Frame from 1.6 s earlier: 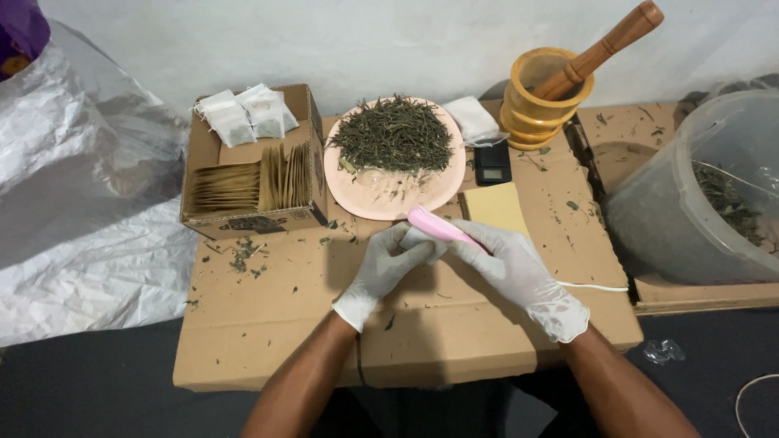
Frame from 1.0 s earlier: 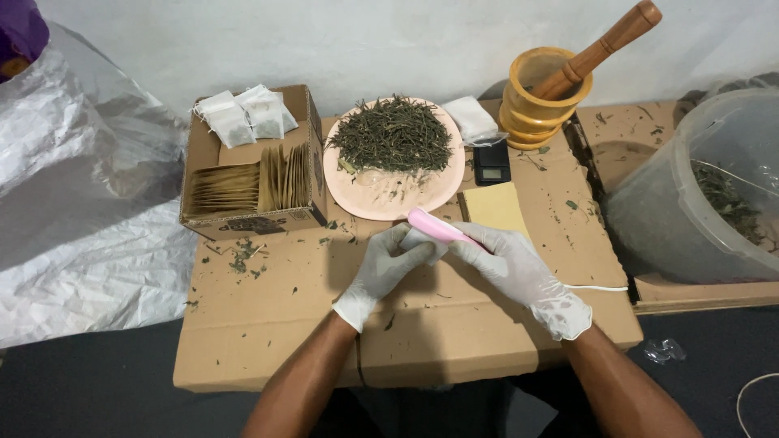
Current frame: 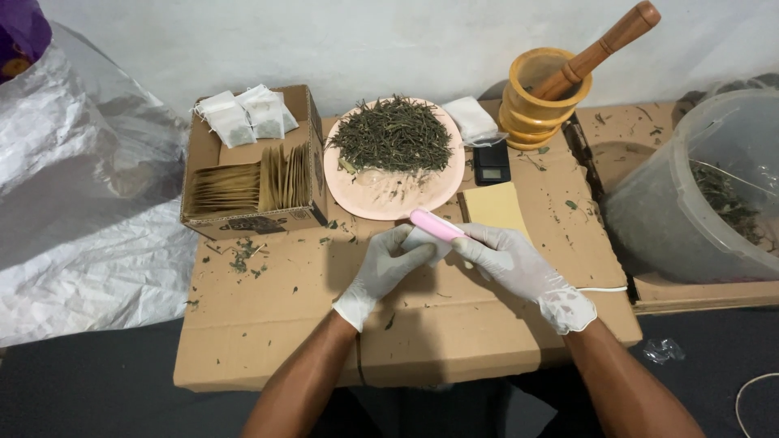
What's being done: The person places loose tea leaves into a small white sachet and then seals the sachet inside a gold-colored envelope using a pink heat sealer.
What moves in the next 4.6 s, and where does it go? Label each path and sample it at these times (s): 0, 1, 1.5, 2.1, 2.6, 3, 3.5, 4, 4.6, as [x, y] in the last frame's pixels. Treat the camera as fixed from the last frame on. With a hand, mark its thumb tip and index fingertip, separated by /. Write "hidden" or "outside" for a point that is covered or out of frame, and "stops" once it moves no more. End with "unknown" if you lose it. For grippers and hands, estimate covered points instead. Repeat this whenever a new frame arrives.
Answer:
pink heat sealer: [450, 232] [453, 233] [452, 235] [449, 236] [447, 237] [448, 237] [509, 211] [583, 209] [562, 216]
white tea sachet: [426, 245] [426, 244] [426, 247] [425, 249] [425, 251] [427, 250] [416, 229] [411, 227] [407, 225]
left hand: [444, 249]/[431, 251] [444, 253]/[432, 253] [449, 250]/[438, 253] [447, 252]/[437, 257] [447, 250]/[441, 250] [437, 250]/[431, 250] [433, 236]/[425, 243] [424, 232]/[418, 236] [417, 227]/[414, 225]
right hand: [450, 243]/[438, 236] [444, 242]/[440, 219] [447, 246]/[443, 221] [451, 248]/[444, 222] [447, 249]/[443, 222] [448, 250]/[444, 221] [503, 224]/[508, 191] [569, 216]/[591, 201] [547, 226]/[573, 207]

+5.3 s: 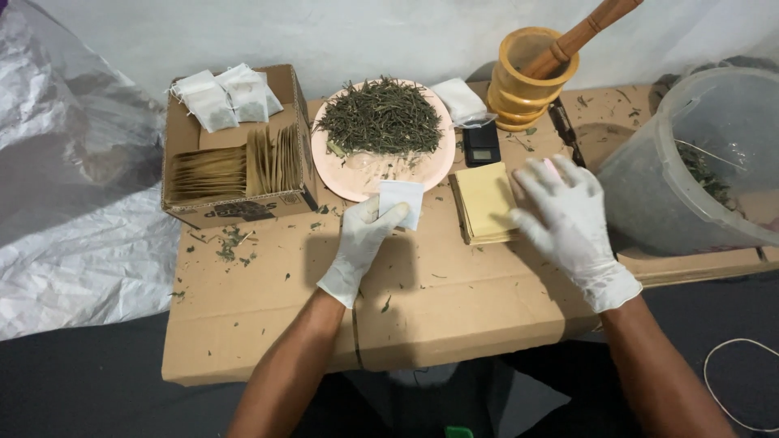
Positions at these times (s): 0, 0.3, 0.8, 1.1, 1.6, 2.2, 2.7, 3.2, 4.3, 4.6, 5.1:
white tea sachet: [400, 204] [399, 204] [399, 205] [399, 205] [407, 212] [413, 217] [428, 227] [426, 233] hidden hidden [464, 236]
gold paper envelope: [486, 200] [485, 198] [489, 208] [492, 207] [489, 190] [447, 207] [443, 233] [441, 250] [385, 244] [410, 239] [418, 216]
left hand: [411, 208]/[406, 206] [409, 208]/[404, 207] [410, 209]/[404, 206] [413, 210]/[406, 210] [408, 216]/[398, 229] [423, 224]/[419, 215] [426, 238]/[423, 236] [430, 243]/[422, 244] [375, 194]/[392, 216] [374, 188]/[401, 220] [377, 192]/[365, 192]
right hand: [510, 214]/[514, 174] [488, 252]/[480, 194] [500, 249]/[490, 202] [511, 248]/[500, 225] [526, 189]/[523, 167] [476, 202]/[479, 209] [453, 196]/[450, 146] [417, 226]/[400, 171] [491, 197]/[484, 175] [439, 232]/[435, 213] [448, 216]/[462, 218]

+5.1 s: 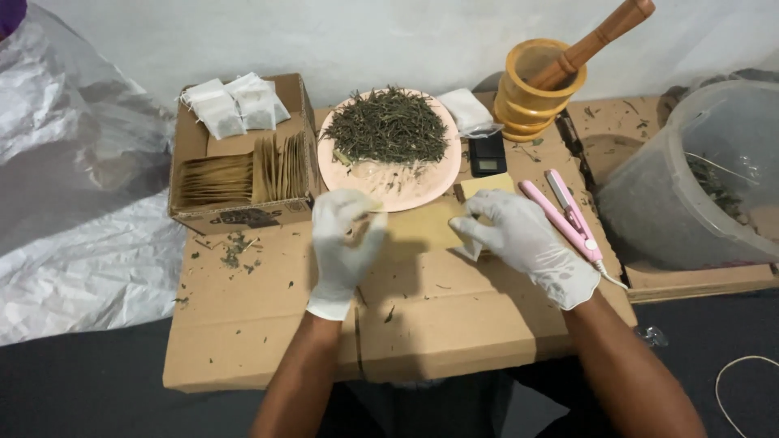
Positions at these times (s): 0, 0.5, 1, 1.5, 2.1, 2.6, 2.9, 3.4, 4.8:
white tea sachet: [469, 247] [462, 254] [454, 262] [445, 271] [450, 268] [447, 276] [450, 270] [457, 260] [461, 269]
gold paper envelope: [422, 227] [430, 239] [424, 249] [420, 264] [424, 265] [426, 257] [424, 242] [418, 241] [422, 255]
left hand: [382, 202]/[369, 201] [436, 244]/[420, 239] [425, 237]/[415, 245] [424, 236]/[411, 245] [427, 238]/[412, 249] [437, 249]/[419, 245] [448, 234]/[427, 223] [426, 217]/[420, 217] [431, 233]/[419, 231]
right hand: [453, 227]/[468, 228] [437, 256]/[453, 247] [425, 256]/[445, 251] [424, 252]/[438, 263] [435, 251]/[448, 265] [440, 259]/[442, 257] [444, 246]/[443, 244] [450, 241]/[439, 240] [437, 264]/[439, 263]

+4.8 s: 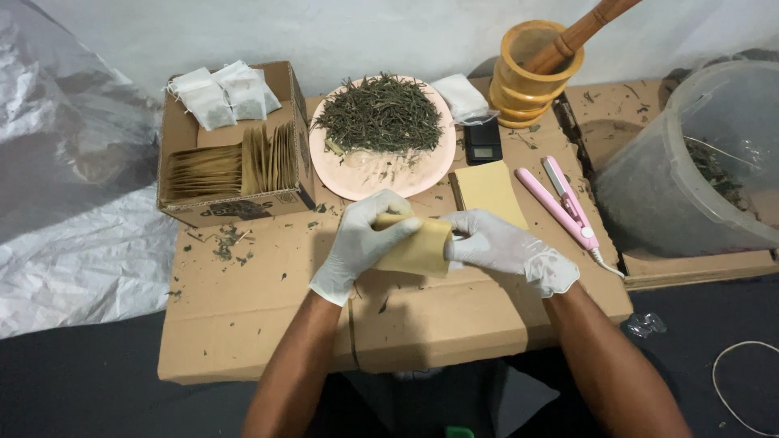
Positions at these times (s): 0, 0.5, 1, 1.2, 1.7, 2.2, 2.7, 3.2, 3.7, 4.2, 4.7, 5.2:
white tea sachet: [454, 260] [454, 263] [459, 270] [464, 253] [477, 208] [455, 212] [447, 205] [430, 200] [427, 195] [423, 200] [415, 207] [453, 183]
gold paper envelope: [414, 246] [430, 239] [432, 244] [433, 241] [424, 224] [423, 225] [419, 222] [411, 213] [406, 209] [406, 209] [402, 209] [405, 200]
left hand: [423, 224]/[411, 221] [438, 273]/[453, 198] [443, 271]/[449, 213] [444, 270]/[445, 214] [450, 249]/[424, 202] [451, 255]/[425, 203] [457, 253]/[419, 196] [440, 235]/[400, 197] [432, 219]/[395, 183] [412, 215]/[398, 182] [412, 217]/[398, 188] [391, 210]/[344, 163]
right hand: [430, 255]/[432, 254] [442, 252]/[444, 256] [443, 249]/[457, 257] [442, 235]/[458, 245] [466, 210]/[465, 186] [454, 211]/[452, 188] [448, 205]/[447, 182] [435, 190]/[430, 182] [418, 197]/[423, 190] [421, 207]/[416, 202] [407, 225]/[406, 220] [433, 200]/[442, 199]

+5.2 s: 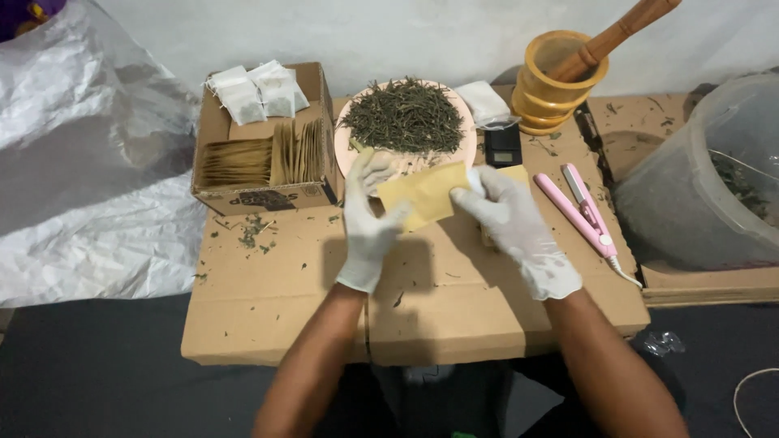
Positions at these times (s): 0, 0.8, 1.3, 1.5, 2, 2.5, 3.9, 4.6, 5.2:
white tea sachet: [472, 181] [462, 194] hidden hidden hidden hidden hidden hidden hidden
gold paper envelope: [425, 196] [417, 203] [428, 218] [431, 210] [432, 218] [434, 214] [438, 197] [428, 197] [435, 211]
left hand: [412, 204]/[369, 158] [429, 210]/[419, 192] [446, 229]/[442, 207] [459, 213]/[450, 199] [448, 218]/[448, 207] [447, 209]/[455, 203] [441, 206]/[430, 216] [413, 195]/[410, 208] [429, 201]/[424, 211]
right hand: [452, 197]/[460, 197] [442, 212]/[437, 216] [417, 240]/[386, 225] [429, 243]/[407, 218] [434, 232]/[414, 217] [435, 229]/[426, 226] [421, 198]/[429, 209] [422, 229]/[440, 248] [424, 223]/[436, 242]

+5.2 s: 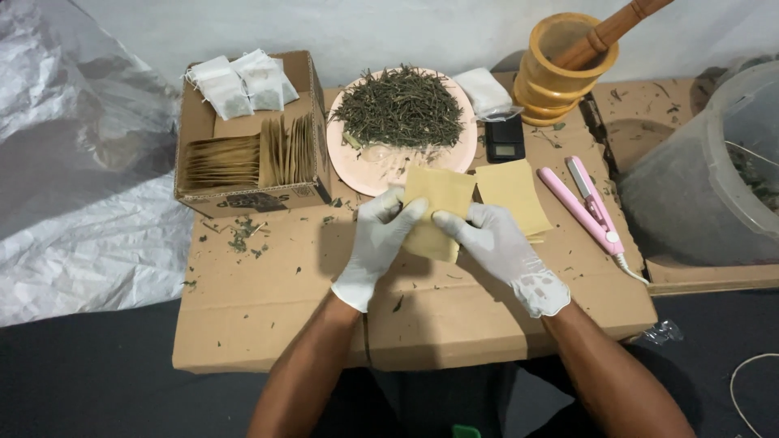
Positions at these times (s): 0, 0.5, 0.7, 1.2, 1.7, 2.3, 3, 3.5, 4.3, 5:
pink heat sealer: [587, 212] [587, 212] [587, 212] [587, 212] [587, 212] [587, 212] [587, 212] [587, 212] [578, 203] [487, 207]
gold paper envelope: [435, 213] [437, 231] [440, 236] [443, 247] [441, 255] [449, 242] [443, 231] [416, 202] [428, 203] [444, 226]
left hand: [429, 202]/[424, 212] [442, 210]/[430, 219] [431, 207]/[427, 218] [433, 208]/[437, 198] [424, 218]/[436, 214] [442, 219]/[448, 207] [454, 226]/[451, 204] [412, 195]/[416, 182] [411, 194]/[385, 216] [426, 215]/[429, 221]
right hand: [424, 226]/[436, 247] [448, 218]/[455, 237] [449, 220]/[463, 245] [458, 210]/[453, 196] [468, 215]/[462, 210] [462, 222]/[460, 215] [462, 204]/[461, 216] [577, 186]/[613, 156] [572, 218]/[577, 193] [479, 223]/[483, 192]

